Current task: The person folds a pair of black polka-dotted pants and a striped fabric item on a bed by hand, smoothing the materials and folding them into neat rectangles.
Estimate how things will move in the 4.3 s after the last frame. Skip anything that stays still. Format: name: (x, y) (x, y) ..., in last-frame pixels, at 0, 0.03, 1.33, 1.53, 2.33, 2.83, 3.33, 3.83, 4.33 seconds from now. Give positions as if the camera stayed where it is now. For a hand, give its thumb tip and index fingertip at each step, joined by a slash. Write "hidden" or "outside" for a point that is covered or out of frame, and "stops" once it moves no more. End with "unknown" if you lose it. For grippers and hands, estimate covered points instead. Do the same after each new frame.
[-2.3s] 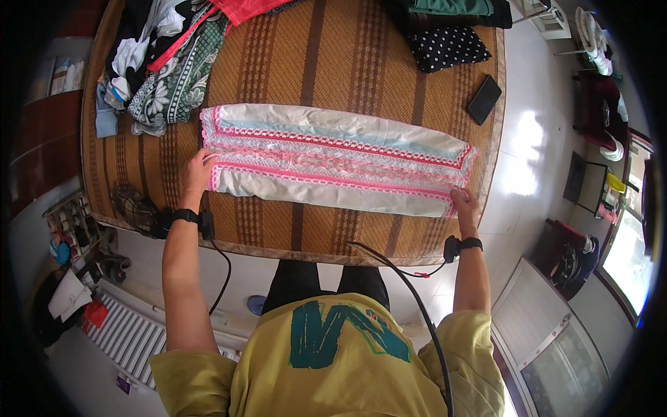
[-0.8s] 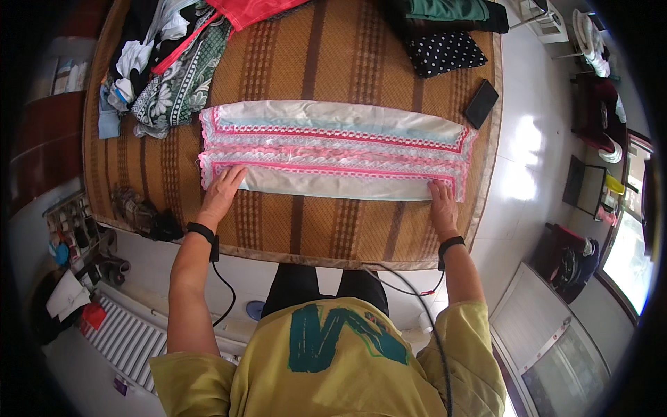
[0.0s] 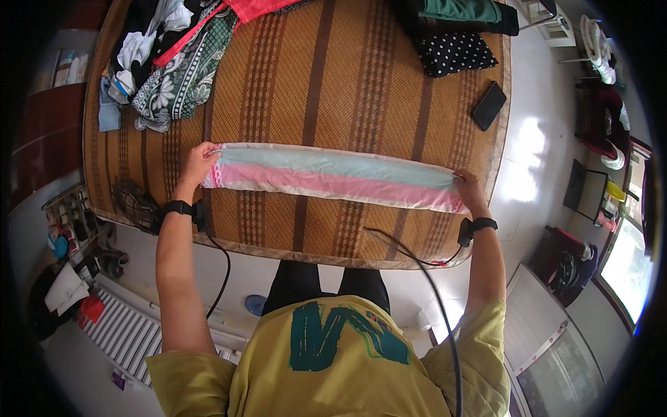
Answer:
pink and blue striped cloth with lace trim: (336, 174) (335, 174) (335, 173) (338, 172) (338, 173) (337, 168) (292, 175) (273, 157) (266, 156)
left hand: (219, 154)/(218, 151) (219, 154)/(217, 151) (242, 149)/(237, 125) (305, 169)/(300, 142) (239, 160)/(231, 136) (225, 150)/(211, 131) (250, 159)/(259, 147) (229, 158)/(235, 156) (210, 170)/(220, 155)
right hand: (457, 180)/(455, 174) (457, 180)/(455, 174) (432, 181)/(445, 163) (385, 181)/(393, 157) (452, 177)/(465, 163) (460, 192)/(468, 184) (366, 183)/(361, 155) (285, 169)/(289, 153) (285, 190)/(294, 171)

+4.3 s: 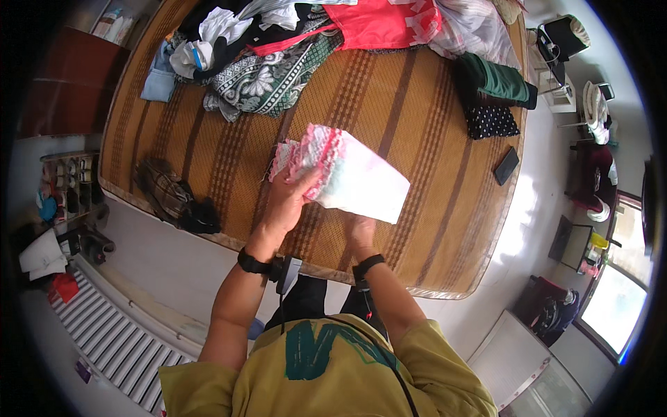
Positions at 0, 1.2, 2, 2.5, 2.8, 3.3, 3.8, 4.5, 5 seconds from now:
pink and blue striped cloth with lace trim: (344, 175) (352, 189) (354, 185) (350, 185) (351, 189) (349, 193) (378, 204) (366, 206) (368, 210)
left hand: (312, 172)/(318, 161) (297, 168)/(282, 155) (296, 151)/(292, 141) (333, 183)/(339, 155) (327, 179)/(334, 152) (323, 154)/(325, 152) (325, 194)/(334, 190) (400, 224)/(408, 202) (407, 233)/(407, 221)
right hand: (340, 211)/(351, 196) (382, 236)/(380, 226) (389, 217)/(399, 200) (372, 209)/(390, 189) (383, 215)/(398, 196) (395, 212)/(398, 203) (422, 241)/(420, 235) (417, 235)/(414, 233) (413, 234)/(422, 220)

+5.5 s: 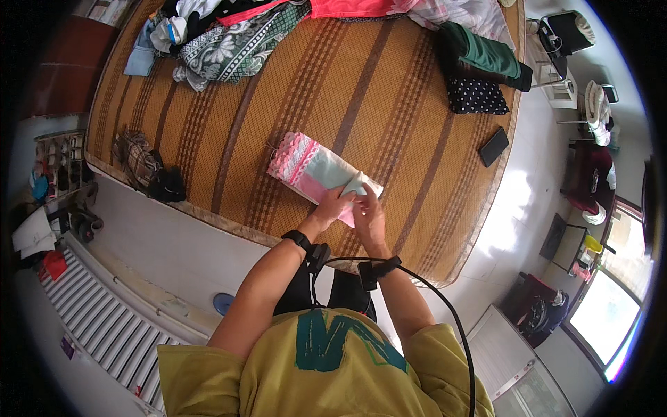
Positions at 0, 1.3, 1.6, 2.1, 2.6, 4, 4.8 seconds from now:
pink and blue striped cloth with lace trim: (324, 175) (319, 174) (304, 169) (299, 163) (292, 157) (343, 182) (341, 184)
left hand: (355, 191)/(359, 189) (338, 193)/(344, 176) (314, 171)/(327, 172) (291, 172)/(289, 154) (283, 157)/(276, 139) (319, 193)/(321, 182) (320, 193)/(320, 182)
right hand: (354, 205)/(366, 183) (359, 196)/(360, 188) (319, 185)/(340, 168) (316, 181)/(318, 156) (308, 183)/(308, 157) (369, 187)/(373, 172) (356, 195)/(358, 178)

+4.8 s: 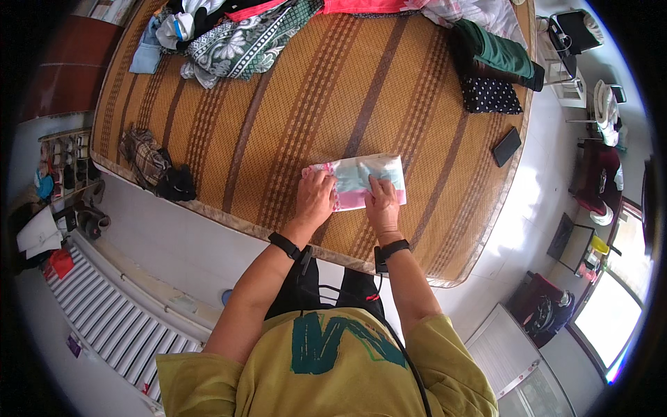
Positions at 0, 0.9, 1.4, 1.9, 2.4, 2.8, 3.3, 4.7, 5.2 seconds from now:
pink and blue striped cloth with lace trim: (354, 182) (353, 184) (353, 185) (353, 184) (362, 186) (357, 191) (367, 181) (374, 168) (371, 185)
left hand: (333, 192)/(334, 181) (359, 205)/(370, 187) (358, 206)/(371, 187) (365, 190)/(373, 175) (339, 187)/(349, 181) (332, 195)/(350, 190) (339, 202)/(353, 185) (378, 163)/(387, 145) (374, 186)/(360, 168)
right hand: (370, 194)/(372, 177) (369, 160)/(367, 153) (384, 157)/(385, 141) (377, 186)/(379, 160) (347, 216)/(354, 190) (348, 236)/(344, 212) (365, 209)/(361, 202) (369, 186)/(383, 164) (396, 197)/(415, 188)

